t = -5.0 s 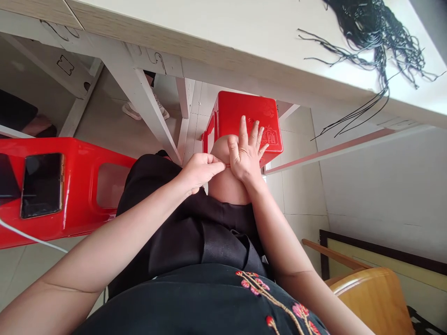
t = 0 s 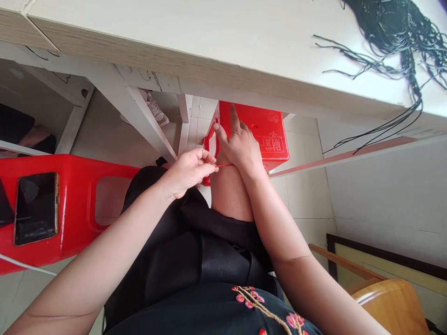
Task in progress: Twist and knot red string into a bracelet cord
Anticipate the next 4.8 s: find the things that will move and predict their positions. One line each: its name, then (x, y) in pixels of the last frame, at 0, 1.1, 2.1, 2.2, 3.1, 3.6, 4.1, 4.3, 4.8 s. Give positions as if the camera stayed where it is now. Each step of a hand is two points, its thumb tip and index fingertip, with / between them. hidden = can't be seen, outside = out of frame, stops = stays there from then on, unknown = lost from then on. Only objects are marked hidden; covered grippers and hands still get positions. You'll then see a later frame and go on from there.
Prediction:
left hand: (218, 171)/(213, 165) (205, 162)/(206, 158) (205, 163)/(202, 173) (206, 163)/(204, 173) (209, 176)/(203, 173) (207, 171)/(202, 178) (209, 176)/(206, 181) stops

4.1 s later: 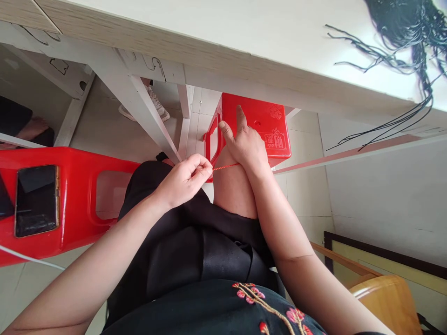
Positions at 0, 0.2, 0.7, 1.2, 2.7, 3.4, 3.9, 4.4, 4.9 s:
thin red string: (224, 167) (224, 167) (225, 167) (225, 168) (223, 167) (229, 164) (232, 164) (240, 179) (248, 201)
left hand: (212, 170)/(209, 175) (211, 174)/(207, 177) (213, 173)/(210, 176) (212, 168)/(210, 178) (209, 164)/(210, 170) (241, 167)/(237, 168) (237, 165)/(234, 171) (236, 178)/(233, 185) (244, 199)/(240, 205)
right hand: (220, 121)/(239, 107) (220, 121)/(239, 108) (221, 121)/(240, 109) (222, 122)/(240, 109) (221, 122)/(239, 110) (224, 117)/(239, 107) (234, 114)/(231, 111) (244, 183)/(242, 182) (248, 205)/(247, 201)

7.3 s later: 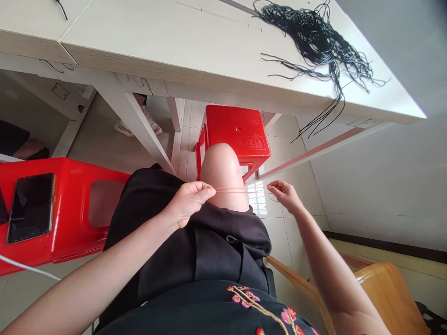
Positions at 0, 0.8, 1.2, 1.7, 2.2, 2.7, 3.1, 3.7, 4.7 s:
thin red string: (237, 190) (221, 195) (226, 190) (224, 191) (222, 195) (219, 192) (227, 193) (224, 197) (236, 196)
left hand: (219, 191)/(211, 195) (220, 197)/(217, 201) (221, 193)/(214, 197) (222, 192)/(215, 198) (218, 189)/(220, 192) (199, 191)/(207, 185) (231, 196)/(231, 193) (222, 197)/(223, 203) (223, 200)/(221, 205)
right hand: (268, 187)/(271, 189) (223, 194)/(223, 200) (222, 192)/(225, 192) (221, 200)/(223, 187) (227, 190)/(230, 198) (235, 186)/(237, 194) (225, 191)/(227, 199) (225, 196)/(225, 205) (256, 194)/(251, 190)

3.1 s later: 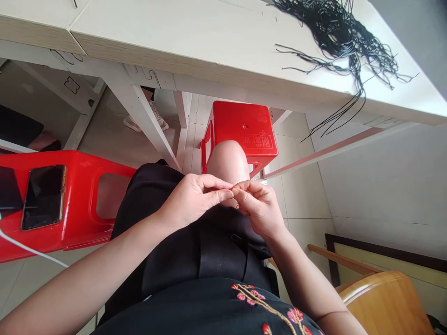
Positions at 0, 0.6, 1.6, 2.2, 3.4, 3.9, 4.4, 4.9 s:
thin red string: (233, 191) (229, 194) (241, 194) (239, 199) (230, 205) (245, 195) (231, 197) (226, 183)
left hand: (237, 194)/(237, 191) (227, 194)/(228, 201) (228, 197)/(226, 203) (226, 199)/(224, 205) (229, 204)/(227, 210) (226, 199)/(222, 207) (228, 198)/(224, 204) (222, 185)/(219, 189)
right hand: (231, 189)/(232, 197) (230, 194)/(229, 203) (261, 193)/(257, 189) (253, 209)/(250, 214) (231, 209)/(230, 217) (264, 189)/(265, 192) (233, 186)/(242, 163) (231, 155)/(241, 136)

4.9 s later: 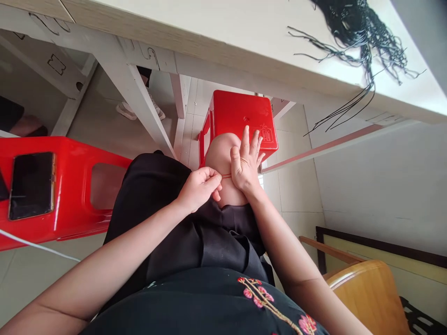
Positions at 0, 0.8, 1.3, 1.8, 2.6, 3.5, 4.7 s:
thin red string: (226, 176) (225, 166) (221, 161) (222, 158) (219, 148) (217, 146) (229, 189)
left hand: (223, 178)/(219, 182) (219, 169)/(216, 172) (216, 161)/(214, 164) (216, 158)/(213, 161) (214, 147)/(208, 152) (213, 144)/(209, 149) (225, 185)/(223, 191)
right hand: (233, 147)/(243, 129) (222, 130)/(239, 110) (218, 121)/(234, 102) (216, 113)/(233, 95) (210, 102)/(225, 92) (210, 101)/(217, 115) (236, 181)/(235, 186)

